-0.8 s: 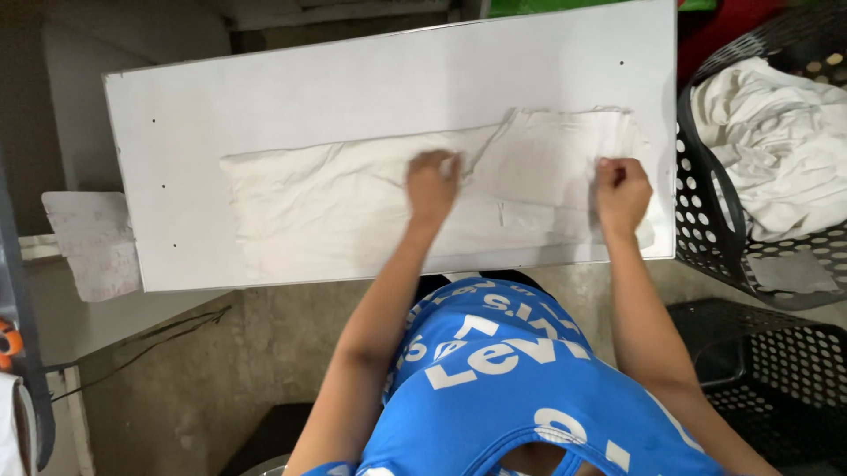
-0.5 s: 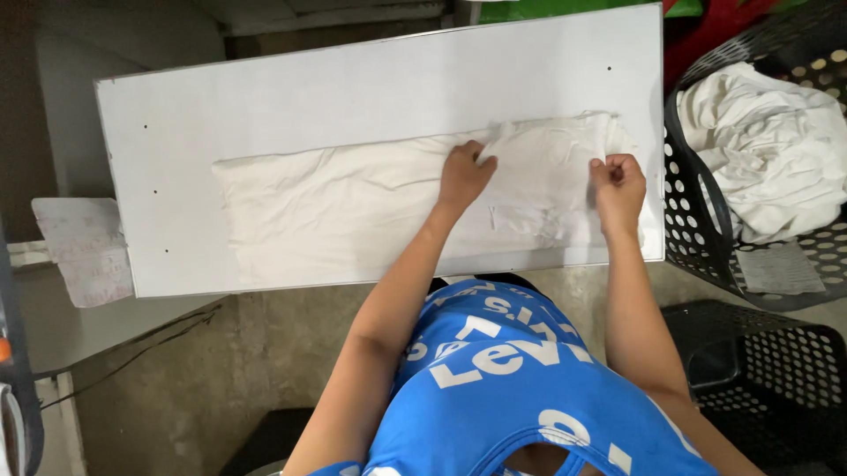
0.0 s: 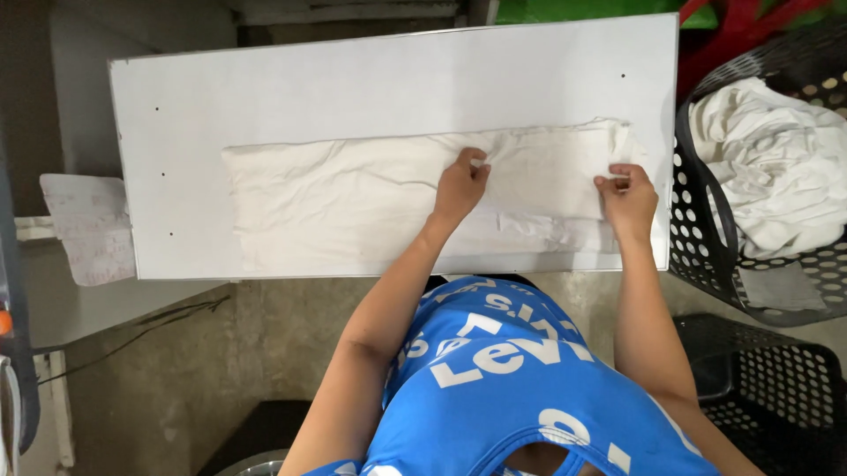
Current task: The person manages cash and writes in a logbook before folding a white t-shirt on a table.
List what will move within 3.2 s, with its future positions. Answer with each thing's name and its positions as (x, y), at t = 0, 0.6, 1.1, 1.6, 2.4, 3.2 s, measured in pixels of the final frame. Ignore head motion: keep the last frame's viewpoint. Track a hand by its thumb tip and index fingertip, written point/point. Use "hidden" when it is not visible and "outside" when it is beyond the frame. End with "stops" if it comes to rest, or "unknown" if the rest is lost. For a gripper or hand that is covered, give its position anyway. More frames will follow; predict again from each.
white t-shirt: (430, 201) (425, 215) (432, 229) (430, 223) (562, 181) (593, 141)
left hand: (489, 167)/(482, 159) (262, 198)/(241, 184) (243, 218)/(228, 230) (241, 224)/(235, 207) (504, 166)/(482, 142) (636, 221)/(659, 172)
right hand: (601, 178)/(614, 171) (614, 137)/(623, 144) (420, 232)/(414, 204) (417, 243)/(409, 206) (648, 171)/(655, 150) (670, 97)/(586, 103)

